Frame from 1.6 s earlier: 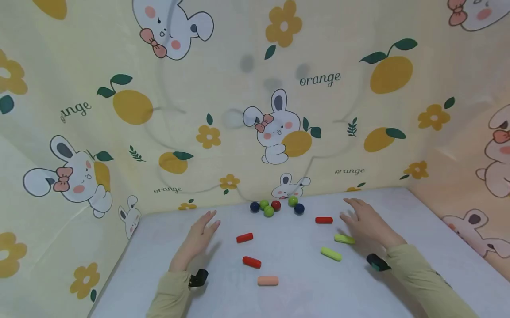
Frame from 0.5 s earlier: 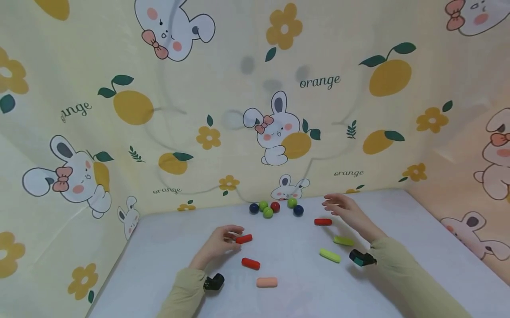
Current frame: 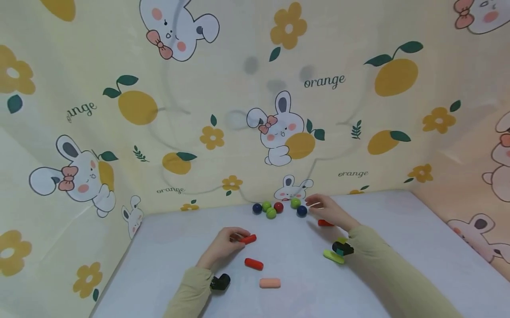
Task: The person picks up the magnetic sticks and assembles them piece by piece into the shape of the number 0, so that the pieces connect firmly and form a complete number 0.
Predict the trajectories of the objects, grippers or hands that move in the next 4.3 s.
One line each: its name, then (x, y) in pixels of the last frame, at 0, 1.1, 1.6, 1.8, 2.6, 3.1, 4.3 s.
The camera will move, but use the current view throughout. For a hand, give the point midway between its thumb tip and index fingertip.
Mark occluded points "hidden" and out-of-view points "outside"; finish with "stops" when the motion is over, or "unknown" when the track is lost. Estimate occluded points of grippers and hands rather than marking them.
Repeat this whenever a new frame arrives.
red magnetic stick: (249, 239) (256, 234) (264, 229) (269, 229) (279, 232) (278, 235) (278, 237)
dark blue magnetic ball: (302, 211) (300, 215) (297, 218) (294, 223) (292, 230) stops
left hand: (253, 239) (258, 231) (267, 226) (272, 226) (281, 229) (272, 223) (264, 209)
right hand: (312, 204) (302, 216) (298, 218) (296, 223) (293, 230) stops

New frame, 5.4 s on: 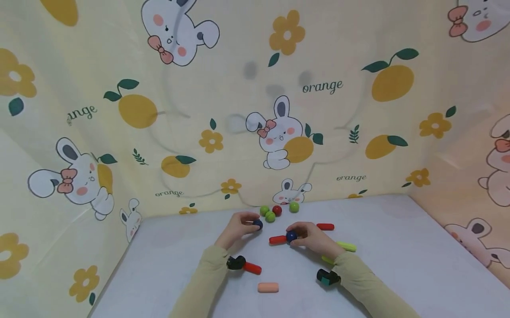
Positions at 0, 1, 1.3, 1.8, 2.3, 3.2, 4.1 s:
dark blue magnetic ball: (257, 225) (266, 237) stops
red magnetic stick: (253, 268) (253, 268) (253, 268) (253, 268) (253, 268) (254, 263) (264, 251)
left hand: (264, 221) (272, 234) (271, 232) (269, 231) (259, 246) (263, 262) (270, 246)

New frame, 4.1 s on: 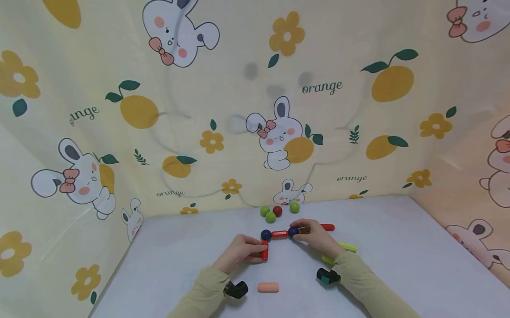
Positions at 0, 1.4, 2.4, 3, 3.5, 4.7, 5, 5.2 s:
green magnetic ball: (295, 208) (295, 208) (295, 212) (292, 216) (279, 253) (270, 263) stops
right hand: (296, 231) (298, 205) (298, 212) (293, 215) (283, 248) (274, 258) (275, 256) (282, 246)

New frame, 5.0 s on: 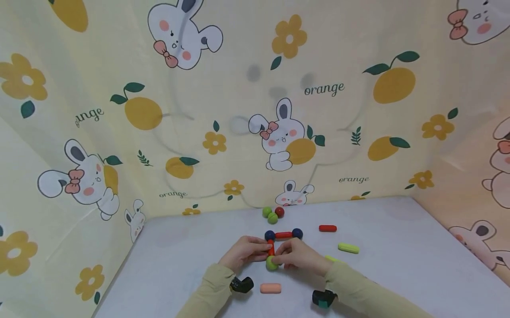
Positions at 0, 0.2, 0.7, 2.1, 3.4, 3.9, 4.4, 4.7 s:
left hand: (274, 245) (274, 245) (274, 244) (280, 280) (278, 277) stops
right hand: (278, 257) (284, 247) (300, 226) (300, 232) (299, 231) (299, 232) (298, 230) (292, 216)

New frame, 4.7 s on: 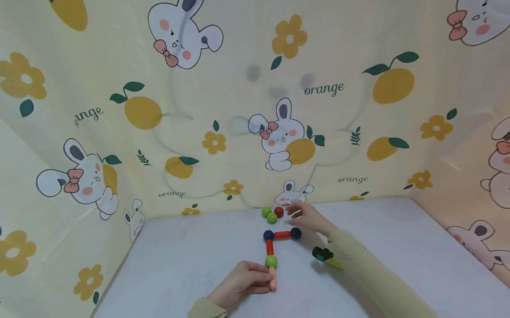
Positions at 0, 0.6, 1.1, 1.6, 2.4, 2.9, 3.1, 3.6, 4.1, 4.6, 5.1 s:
red magnetic ball: (279, 212) (279, 212) (284, 215) (291, 213) (291, 276) (283, 296) (281, 296) (276, 297) stops
right hand: (292, 215) (282, 211) (286, 216) (293, 213) (292, 270) (286, 288) (283, 287) (280, 286) (280, 287) (284, 288) (320, 249)

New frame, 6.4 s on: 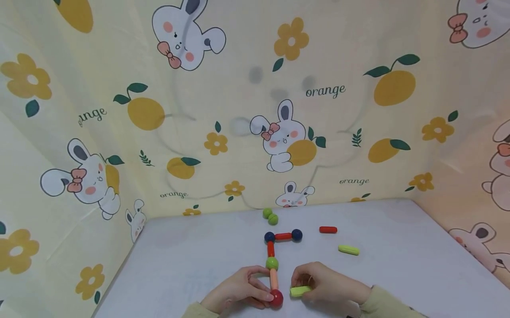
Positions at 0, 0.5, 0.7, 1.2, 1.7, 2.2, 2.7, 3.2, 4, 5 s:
green magnetic ball: (273, 219) (273, 219) (273, 219) (273, 219) (273, 219) (272, 218) (276, 223) (279, 223) (311, 244) (311, 288)
right hand: (301, 291) (293, 294) (293, 293) (288, 242) (277, 213) (275, 219) (277, 223) (280, 222) (313, 244) (313, 286)

